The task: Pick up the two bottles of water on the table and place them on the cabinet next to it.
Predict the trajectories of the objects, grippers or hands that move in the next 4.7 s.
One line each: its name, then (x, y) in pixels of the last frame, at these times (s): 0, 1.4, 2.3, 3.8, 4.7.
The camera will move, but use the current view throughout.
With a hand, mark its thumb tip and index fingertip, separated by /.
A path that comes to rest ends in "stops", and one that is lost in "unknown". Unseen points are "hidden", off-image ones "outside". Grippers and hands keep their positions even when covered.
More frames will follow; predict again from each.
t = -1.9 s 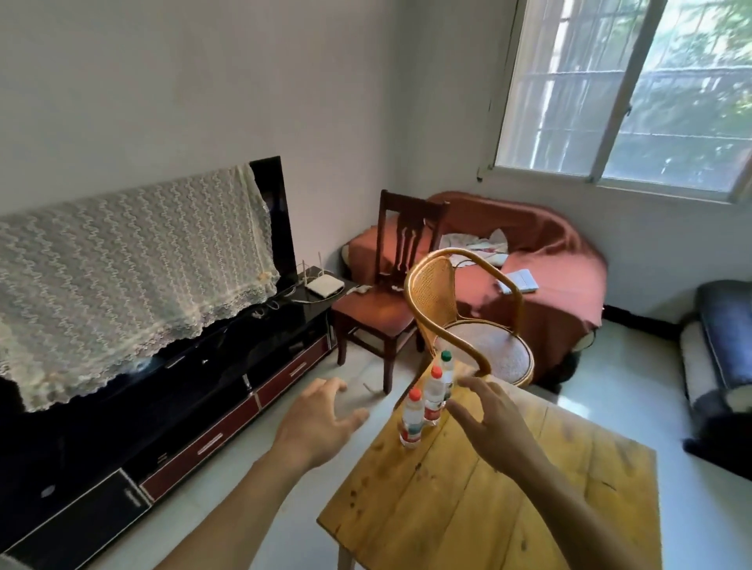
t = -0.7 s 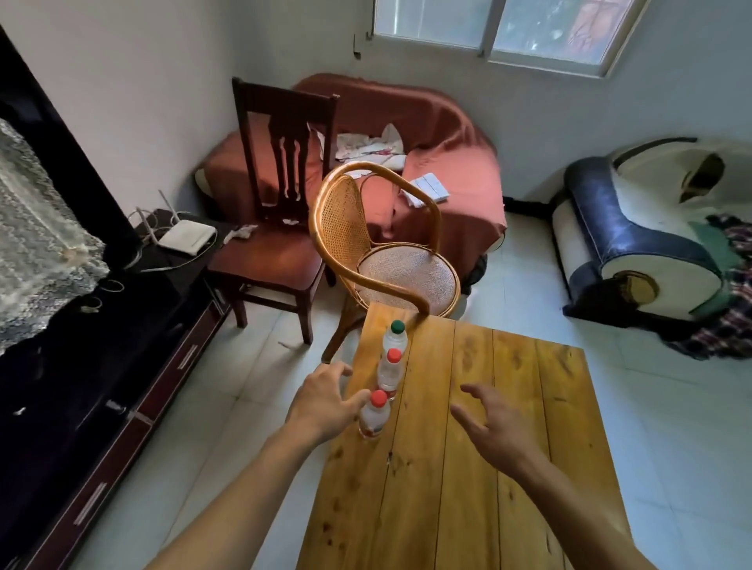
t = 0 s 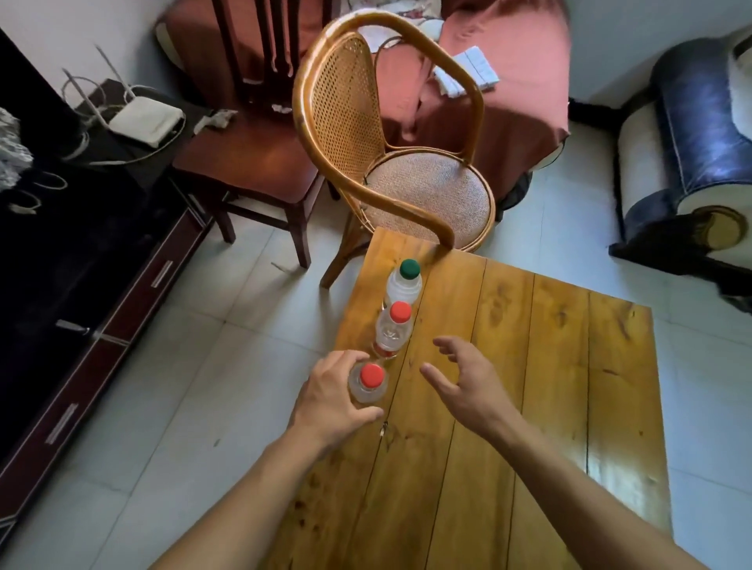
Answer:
red-capped water bottle: (368, 383) (366, 382) (370, 384) (596, 395) hidden
red-capped water bottle: (392, 330) (423, 365) (435, 398) outside hidden
left hand: (390, 411)/(370, 354) (379, 403)/(370, 359) (387, 404)/(372, 364) (729, 557)/(675, 376) unknown
right hand: (420, 364)/(433, 336) (409, 376)/(427, 348) (414, 412)/(442, 383) outside unknown

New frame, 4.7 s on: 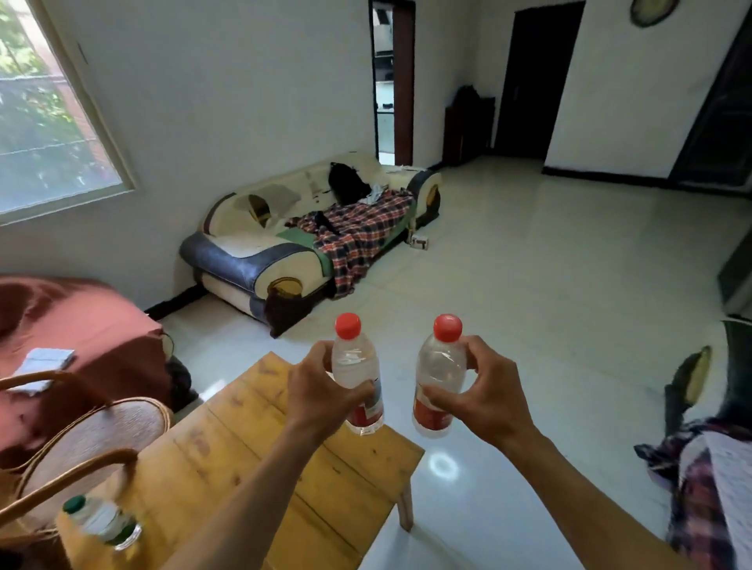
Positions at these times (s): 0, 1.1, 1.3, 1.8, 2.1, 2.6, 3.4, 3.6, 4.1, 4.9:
red-capped water bottle: (357, 376) (576, 394) (619, 387) (636, 334) (626, 278) (656, 247) (662, 186) (666, 182) (699, 167) (720, 152)
red-capped water bottle: (439, 376) (724, 461) outside outside (733, 313) (743, 269) (722, 196) (720, 188) outside outside
left hand: (372, 385)/(345, 352) (588, 419)/(576, 364) (628, 411)/(617, 358) (648, 349)/(634, 308) (636, 288)/(628, 257) (665, 256)/(659, 231) (668, 190)/(664, 177) (672, 186)/(668, 173) (704, 172)/(702, 158) (725, 156)/(725, 145)
right hand: (422, 393)/(445, 349) (680, 458)/outside (724, 455)/outside (735, 385)/outside (705, 321)/outside (718, 272)/outside (706, 202)/(733, 190) (706, 193)/(729, 182) (743, 179)/outside outside

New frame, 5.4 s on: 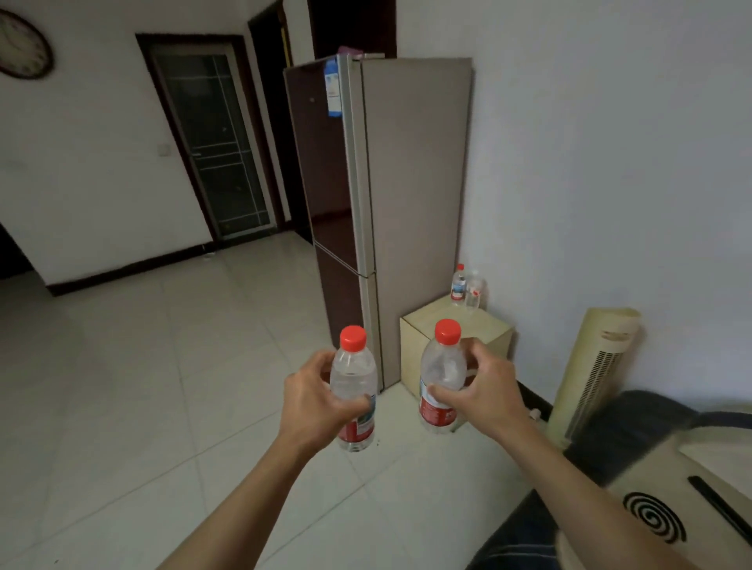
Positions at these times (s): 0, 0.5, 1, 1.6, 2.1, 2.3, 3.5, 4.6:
red-capped water bottle: (355, 389) (387, 306) (401, 250) (447, 222) (460, 212) (462, 207) (458, 248) (463, 293)
red-capped water bottle: (443, 377) (458, 303) (458, 261) (487, 235) (497, 220) (498, 212) (499, 262) (494, 295)
left hand: (371, 402)/(351, 361) (396, 314)/(385, 289) (408, 257)/(401, 241) (451, 230)/(448, 215) (465, 217)/(462, 206) (465, 212)/(463, 202) (464, 254)/(461, 246) (468, 299)/(464, 289)
right hand: (428, 392)/(447, 354) (447, 310)/(463, 285) (447, 264)/(465, 248) (477, 237)/(493, 225) (488, 222)/(505, 211) (488, 215)/(505, 203) (490, 263)/(506, 257) (485, 297)/(499, 291)

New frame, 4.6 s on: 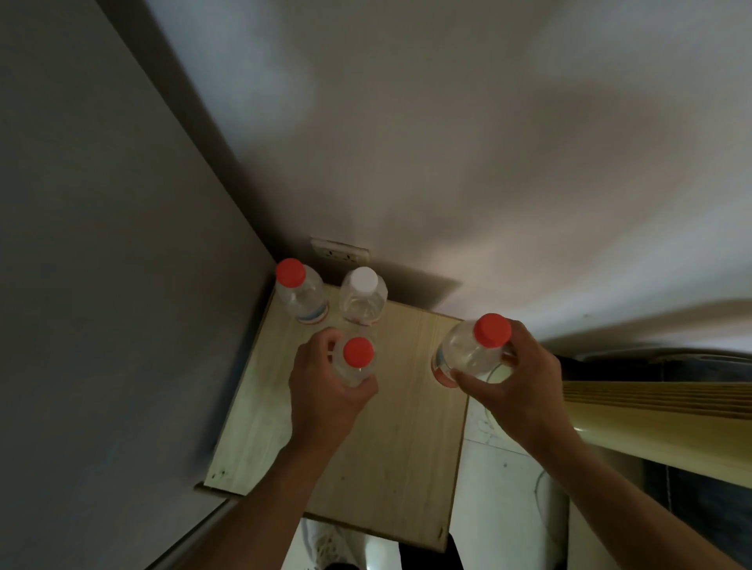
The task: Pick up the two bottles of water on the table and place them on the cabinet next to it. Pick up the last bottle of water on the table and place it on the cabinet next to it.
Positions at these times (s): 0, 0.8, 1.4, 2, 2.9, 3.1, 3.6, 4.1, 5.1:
red-capped water bottle: (468, 351) (438, 328) (433, 323) (443, 331) (443, 331) (443, 331) (443, 331) (443, 331) hidden
left hand: (379, 377)/(345, 339) (378, 376)/(346, 337) (377, 375)/(346, 336) (364, 377)/(325, 325) (256, 445)/(128, 277) unknown
right hand: (448, 380)/(476, 326) (418, 351)/(448, 301) (414, 344)/(442, 300) (430, 355)/(465, 300) unknown

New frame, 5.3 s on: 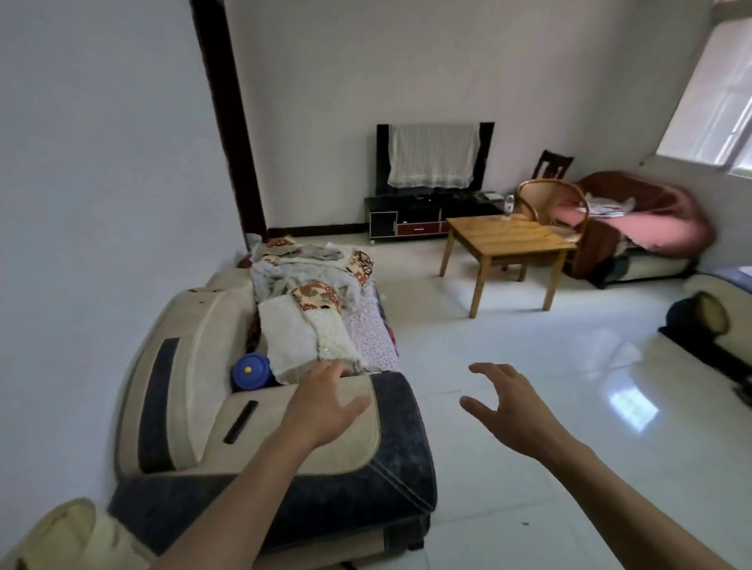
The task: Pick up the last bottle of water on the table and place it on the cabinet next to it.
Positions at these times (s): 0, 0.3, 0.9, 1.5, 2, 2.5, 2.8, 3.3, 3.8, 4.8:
left hand: (371, 394)/(353, 370) (413, 401)/(398, 372) (656, 483)/(614, 436) (664, 396)/(634, 365) (581, 331)/(562, 313) (591, 284)/(574, 274) (586, 262)/(569, 254) (546, 218)/(534, 213) (510, 209)/(502, 205) (473, 174)/(468, 172)
right hand: (461, 397)/(468, 366) (553, 442)/(565, 404) outside outside (696, 353)/(707, 338) (676, 291)/(681, 283) (657, 266)/(661, 259) (598, 220)/(605, 214) (548, 206)/(553, 202) (496, 172)/(500, 169)

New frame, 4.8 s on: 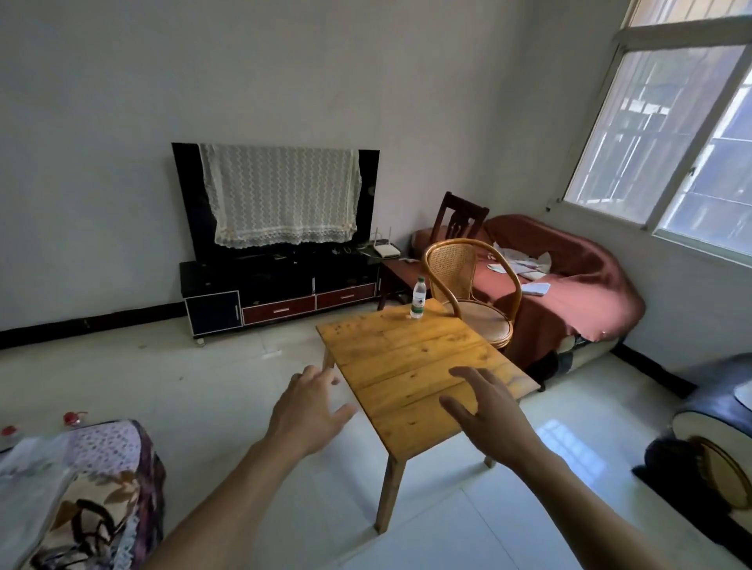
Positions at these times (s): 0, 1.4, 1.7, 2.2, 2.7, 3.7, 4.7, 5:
left hand: (360, 397)/(341, 372) (295, 243)/(292, 238) (299, 237)/(298, 233) (329, 220)/(329, 217) (380, 232)/(385, 231) (402, 264)/(406, 264) (416, 300)/(423, 293) (415, 300)/(423, 292)
right hand: (439, 397)/(447, 370) (330, 241)/(342, 237) (332, 237)/(344, 235) (354, 226)/(364, 226) (391, 236)/(403, 240) (401, 266)/(412, 272) (408, 301)/(416, 308) (408, 304)/(416, 312)

